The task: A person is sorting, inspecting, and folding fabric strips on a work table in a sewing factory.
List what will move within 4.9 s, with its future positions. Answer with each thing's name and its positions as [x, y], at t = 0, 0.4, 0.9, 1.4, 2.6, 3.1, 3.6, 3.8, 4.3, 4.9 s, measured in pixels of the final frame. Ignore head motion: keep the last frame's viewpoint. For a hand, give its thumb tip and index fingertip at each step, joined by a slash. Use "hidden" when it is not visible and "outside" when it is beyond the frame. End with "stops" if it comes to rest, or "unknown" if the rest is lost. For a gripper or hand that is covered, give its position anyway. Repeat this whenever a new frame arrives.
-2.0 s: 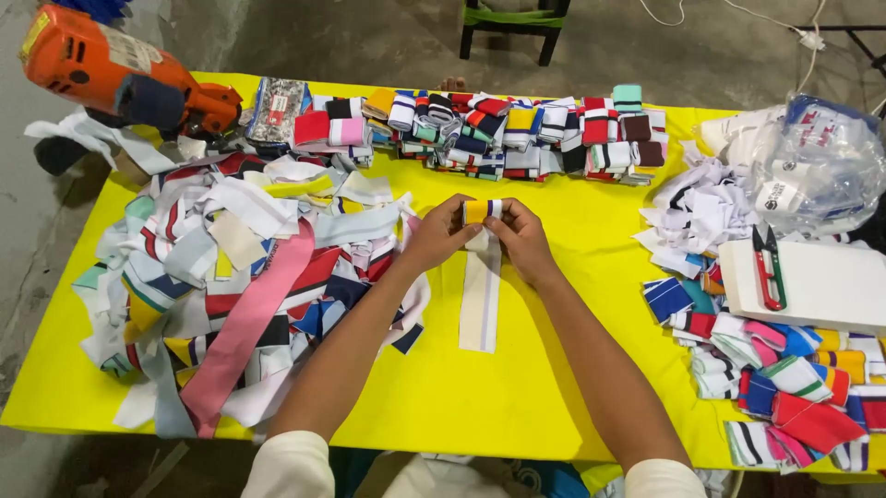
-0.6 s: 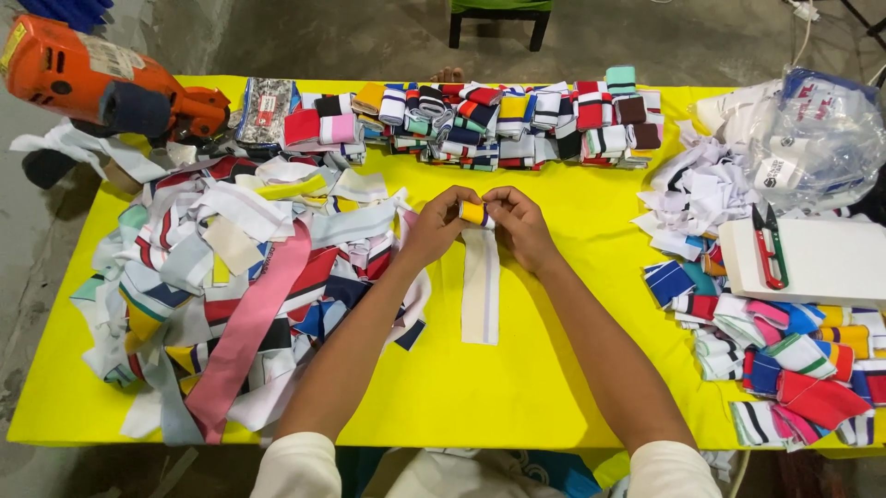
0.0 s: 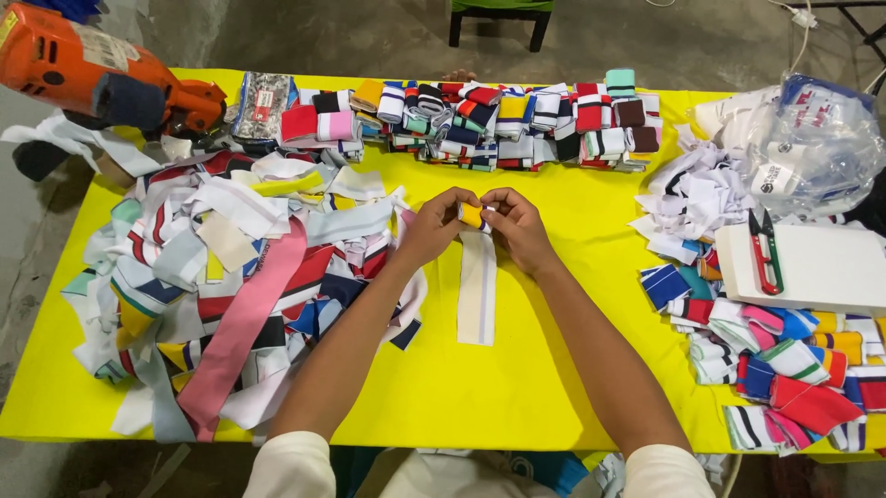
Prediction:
left hand: [459, 224]/[477, 204] [466, 214]/[475, 187] [463, 202]/[470, 200] [464, 199]/[469, 208] [463, 208]/[470, 198] [456, 214]/[479, 203] [470, 207]/[473, 201] [459, 199]/[464, 193] [465, 211]/[468, 203] [466, 205]/[467, 198]
right hand: [479, 215]/[480, 199] [480, 212]/[483, 198] [476, 212]/[475, 200] [484, 206]/[484, 195] [484, 212]/[483, 201] [485, 214]/[482, 204] [484, 212]/[489, 198] [486, 211]/[500, 179] [469, 221]/[477, 180] [492, 207]/[486, 199]

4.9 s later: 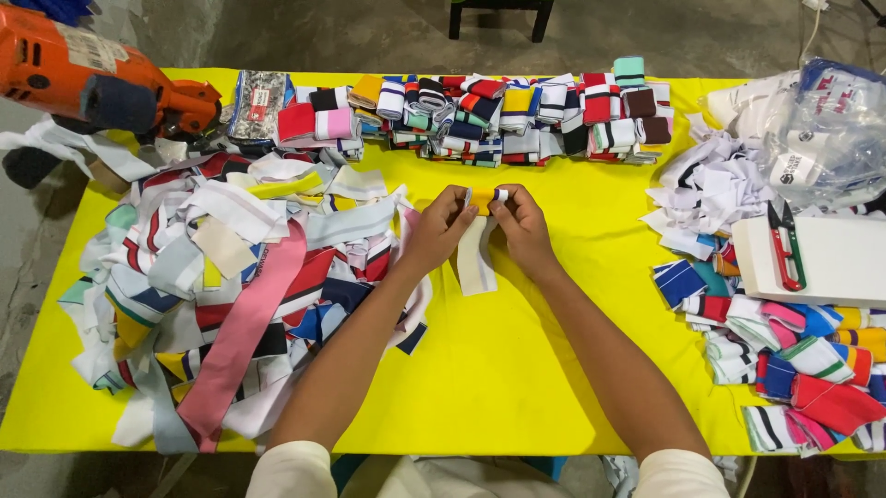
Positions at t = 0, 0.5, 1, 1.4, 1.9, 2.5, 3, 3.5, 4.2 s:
left hand: [470, 204]/[471, 196] [464, 202]/[468, 191] [468, 205]/[472, 191] [469, 205]/[475, 201] [466, 202]/[472, 198] [466, 204]/[470, 199] [467, 203]/[467, 192] [464, 204]/[467, 189] [454, 198]/[458, 185]
right hand: [498, 205]/[491, 197] [495, 207]/[490, 195] [491, 208]/[495, 190] [472, 219]/[483, 177] [465, 224]/[486, 173] [486, 213]/[480, 199] [493, 208]/[488, 198] [495, 207]/[492, 194] [499, 209]/[498, 189]

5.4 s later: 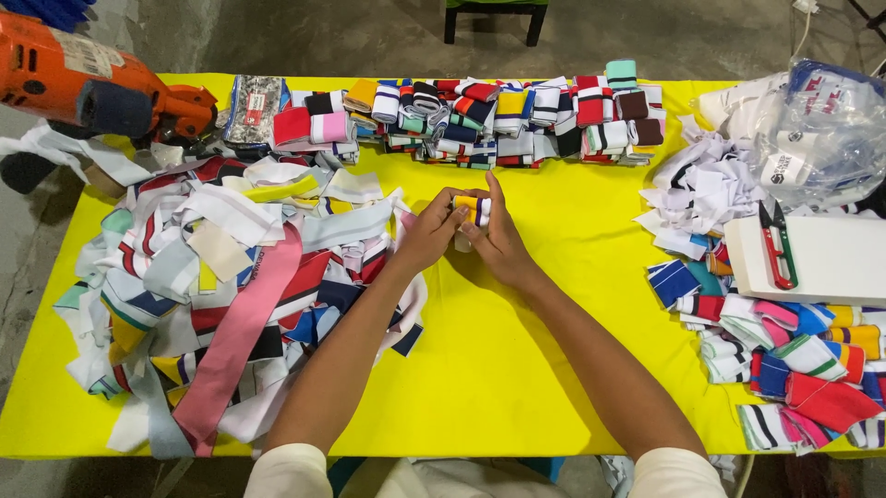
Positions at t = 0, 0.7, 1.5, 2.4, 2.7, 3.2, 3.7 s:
yellow fabric strip with navy and white stripes: [471, 210] [472, 202] [475, 205] [680, 137] hidden hidden hidden
left hand: [463, 208]/[471, 202] [466, 208]/[465, 191] [468, 214]/[472, 204] [480, 223]/[479, 215] stops
right hand: [465, 220]/[486, 175] [481, 214]/[482, 192] [479, 212]/[485, 189] [685, 140]/[695, 121] [668, 151]/[673, 131] [664, 149]/[673, 130] [667, 130]/[658, 99]

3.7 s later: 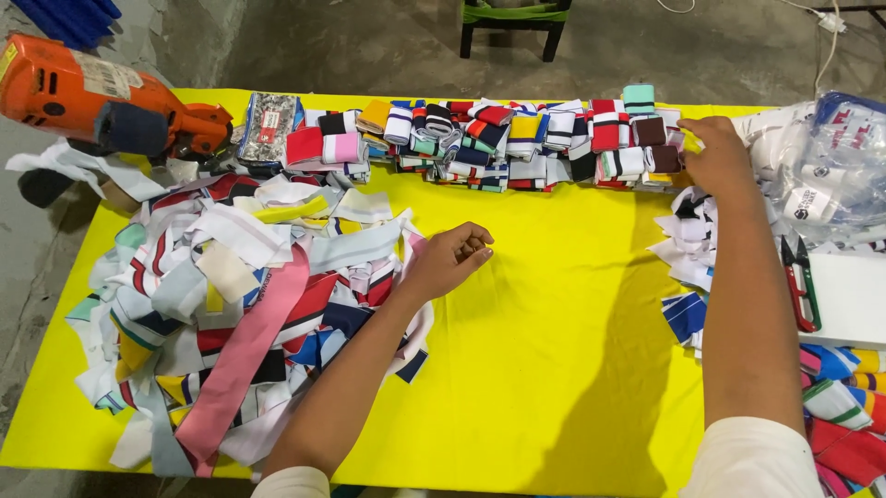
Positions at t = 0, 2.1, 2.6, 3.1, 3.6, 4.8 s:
mint green fabric strip with black stripe: [353, 248] [353, 248] [353, 248] [350, 237] [599, 198] [428, 199]
right hand: [688, 155]/[679, 123] [552, 167]/[543, 148] [418, 243]/[410, 226] [399, 213]/[391, 215] [783, 116]/[762, 117] [610, 217]/[610, 216]

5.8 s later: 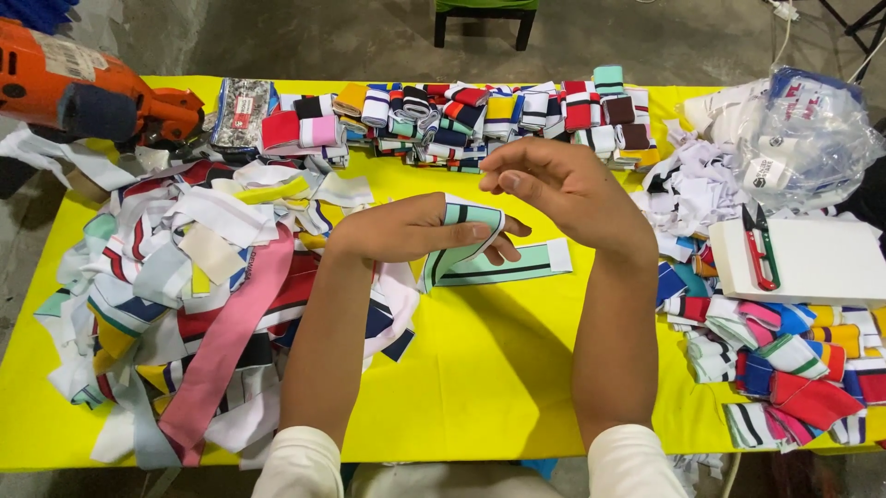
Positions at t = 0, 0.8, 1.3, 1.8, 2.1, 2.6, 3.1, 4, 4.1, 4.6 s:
mint green fabric strip with black stripe: [457, 246] [473, 179] [478, 247] [468, 214] [462, 221] [469, 225] [465, 221] [467, 220] [467, 220] [466, 213]
left hand: [496, 220]/[517, 228] [407, 188]/[407, 205] [492, 223]/[493, 184] [453, 182]/[478, 146] [454, 199]/[481, 167] [474, 230]/[482, 172] [470, 195]/[485, 177] [470, 197]/[485, 179] [470, 197]/[486, 179] [465, 187]/[482, 171]
right hand: [503, 179]/[478, 171] [592, 120]/[574, 113] [551, 136]/[545, 124] [551, 150]/[553, 137] [494, 195]/[486, 159] [504, 183]/[487, 180] [500, 189]/[484, 179] [499, 192]/[482, 181] [500, 192]/[484, 183] [498, 191]/[488, 172]

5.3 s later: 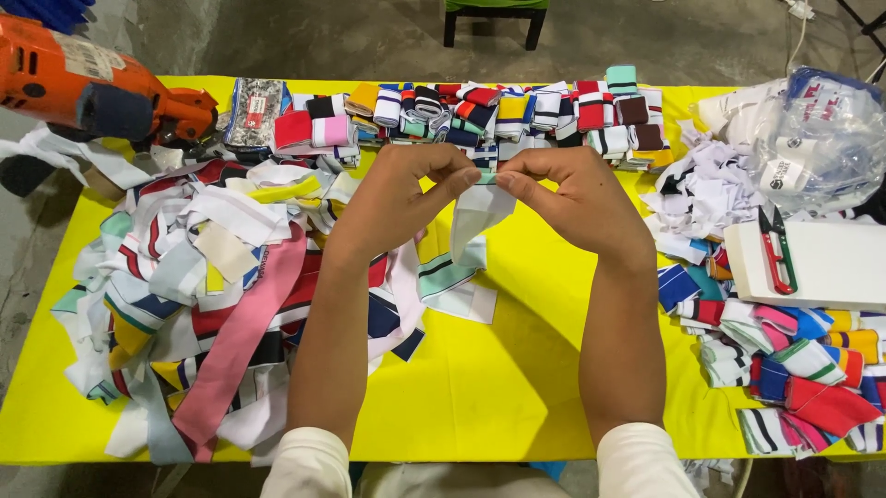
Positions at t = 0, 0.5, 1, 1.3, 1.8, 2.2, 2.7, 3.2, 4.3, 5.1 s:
mint green fabric strip with black stripe: [478, 210] [473, 204] [481, 195] [480, 189] [485, 188] [483, 187] [478, 173] [476, 162] [488, 152] [488, 175]
left hand: [470, 177]/[486, 170] [468, 170]/[480, 156] [478, 178]/[478, 166] [468, 165]/[471, 148] [458, 165]/[480, 150] [457, 167]/[481, 155] [474, 173]/[480, 149] [466, 148]/[472, 135] [469, 152]/[478, 130] [471, 160]/[483, 115]
right hand: [508, 176]/[489, 180] [498, 180]/[481, 168] [501, 179]/[490, 163] [508, 171]/[497, 153] [524, 160]/[508, 147] [522, 159]/[506, 151] [507, 149]/[506, 121] [482, 168]/[471, 144] [505, 154]/[495, 122] [516, 159]/[504, 145]

